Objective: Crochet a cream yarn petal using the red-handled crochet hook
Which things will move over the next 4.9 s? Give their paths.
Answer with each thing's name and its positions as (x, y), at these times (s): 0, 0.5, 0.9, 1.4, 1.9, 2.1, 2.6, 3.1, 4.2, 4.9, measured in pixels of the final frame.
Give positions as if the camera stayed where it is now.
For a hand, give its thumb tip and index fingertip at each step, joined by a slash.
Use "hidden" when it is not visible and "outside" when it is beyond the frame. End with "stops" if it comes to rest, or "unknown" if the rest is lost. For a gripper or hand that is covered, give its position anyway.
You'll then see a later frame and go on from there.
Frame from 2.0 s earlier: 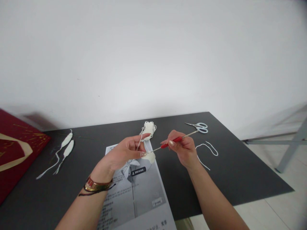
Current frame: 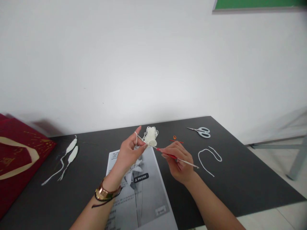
red-handled crochet hook: (170, 156) (172, 143) (167, 144) (166, 144) (166, 149) (160, 160) (165, 148) (167, 152) (172, 147) (166, 143)
cream crocheted petal in progress: (152, 143) (156, 154) (155, 147) (155, 149) (152, 147) (154, 145) (152, 147) (152, 154) (146, 165) (153, 148)
left hand: (148, 144)/(140, 128) (151, 153)/(151, 137) (153, 149)/(150, 133) (155, 148)/(147, 131) (152, 145)/(142, 131) (152, 145)/(143, 132) (153, 145)/(142, 130) (149, 150)/(151, 137) (144, 160)/(152, 147) (154, 149)/(152, 136)
right hand: (164, 154)/(160, 152) (171, 139)/(169, 144) (166, 140)/(163, 142) (164, 141)/(161, 142) (161, 150)/(157, 147) (159, 157)/(151, 152) (160, 148)/(157, 146) (160, 151)/(156, 149) (170, 145)/(169, 148) (166, 140)/(163, 140)

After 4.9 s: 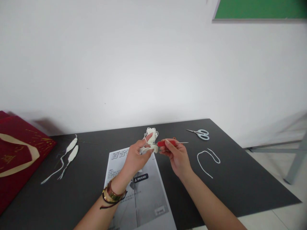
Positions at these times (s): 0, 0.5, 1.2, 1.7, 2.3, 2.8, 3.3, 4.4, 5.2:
red-handled crochet hook: (166, 144) (167, 145) (170, 146) (172, 147) (172, 146) (165, 144) stops
cream crocheted petal in progress: (153, 148) (152, 147) (150, 155) (146, 163) (146, 170) (155, 153) (160, 150) stops
left hand: (154, 150)/(153, 137) (154, 148)/(148, 132) (146, 153)/(152, 137) (143, 160)/(153, 142) (144, 167)/(152, 153) (156, 154)/(156, 139) (159, 150)/(156, 139) (151, 158)/(159, 145) (155, 156)/(154, 136)
right hand: (166, 141)/(164, 141) (165, 144)/(162, 143) (168, 146)/(166, 146) (171, 146)/(169, 148) (173, 143)/(171, 146) (165, 141)/(163, 142) (164, 141)/(162, 143) (167, 141)/(167, 145) (166, 140)/(164, 141)

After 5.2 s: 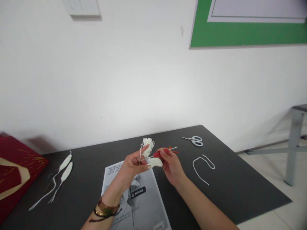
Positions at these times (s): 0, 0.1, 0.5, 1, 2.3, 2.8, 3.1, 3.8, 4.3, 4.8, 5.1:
cream crocheted petal in progress: (155, 162) (156, 162) (153, 159) (147, 174) (147, 183) (153, 161) (155, 162) (154, 160) (155, 163) (154, 165) (151, 172)
left hand: (151, 166)/(149, 146) (150, 167)/(148, 146) (150, 162)/(147, 149) (144, 172)/(151, 155) (147, 177)/(154, 156) (152, 161)/(146, 142) (152, 162)/(145, 144) (151, 158)/(141, 143) (150, 166)/(150, 146) (148, 165)/(149, 146) (146, 167)/(149, 147)
right hand: (161, 150)/(159, 151) (160, 150)/(159, 151) (159, 156)/(157, 154) (160, 154)/(158, 155) (163, 152)/(162, 156) (156, 154)/(157, 152) (155, 156)/(157, 154) (157, 153)/(156, 152) (157, 155)/(160, 157) (157, 157)/(159, 158) (160, 156)/(160, 158)

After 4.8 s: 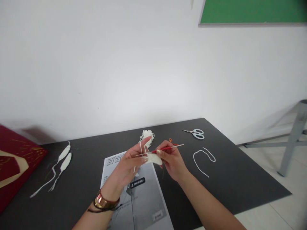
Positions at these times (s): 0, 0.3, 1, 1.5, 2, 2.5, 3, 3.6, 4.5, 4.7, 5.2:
red-handled crochet hook: (163, 149) (162, 150) (168, 152) (171, 153) (172, 153) (168, 161) (161, 167) (158, 164) (170, 165) (174, 159) (175, 154)
cream crocheted petal in progress: (154, 158) (150, 165) (150, 178) (149, 174) (149, 171) (148, 161) (149, 148) (150, 147) (149, 149) (151, 153) (150, 165)
left hand: (147, 158)/(149, 139) (146, 160)/(149, 139) (145, 170)/(154, 148) (144, 169)/(152, 147) (144, 168)/(151, 146) (145, 159)/(149, 141) (143, 149)/(141, 135) (145, 152)/(143, 136) (145, 153)/(141, 133) (145, 156)/(143, 136) (145, 164)/(149, 142)
right hand: (157, 150)/(160, 151) (160, 149)/(160, 151) (166, 154)/(167, 155) (167, 154)/(168, 155) (167, 155)/(168, 156) (160, 162)/(158, 161) (157, 166)/(150, 161) (157, 166)/(149, 160) (162, 164)/(157, 160) (167, 160)/(163, 156) (173, 152)/(170, 156)

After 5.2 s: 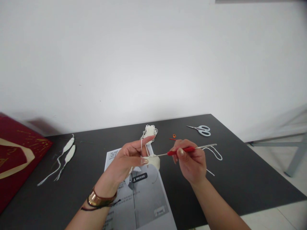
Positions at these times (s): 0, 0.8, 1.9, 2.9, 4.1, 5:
red-handled crochet hook: (181, 151) (168, 144) (163, 163) (175, 152) (167, 143) (170, 151)
cream crocheted petal in progress: (154, 162) (153, 145) (152, 147) (145, 173) (156, 150) (152, 149)
left hand: (148, 160)/(153, 138) (152, 152)/(149, 132) (150, 149)/(149, 132) (142, 169)/(156, 150) (153, 148)/(153, 137) (149, 147)/(150, 134)
right hand: (180, 149)/(175, 153) (166, 141)/(164, 144) (160, 162)/(153, 157) (172, 154)/(170, 154) (166, 140)/(162, 141) (162, 150)/(159, 148)

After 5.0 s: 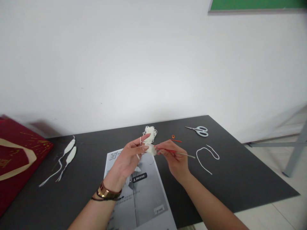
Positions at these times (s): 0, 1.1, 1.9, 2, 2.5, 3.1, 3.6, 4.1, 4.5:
red-handled crochet hook: (168, 150) (171, 148) (161, 144) (161, 145) (165, 143) (167, 143) (165, 145) stops
cream crocheted petal in progress: (151, 149) (142, 174) (156, 152) (156, 152) (159, 152) (159, 152) (157, 151) (156, 156) (155, 155)
left hand: (149, 147)/(150, 135) (140, 169)/(151, 155) (155, 150)/(154, 136) (155, 149)/(152, 135) (141, 143)/(144, 150) (140, 144)/(148, 131) (154, 150)/(145, 129) (151, 154)/(145, 129) (151, 154)/(145, 129)
right hand: (161, 149)/(158, 147) (170, 149)/(168, 150) (159, 143)/(158, 141) (156, 145)/(156, 142) (161, 143)/(162, 144) (162, 143)/(163, 145) (158, 146)/(159, 145) (162, 143)/(162, 142) (163, 142)/(162, 142)

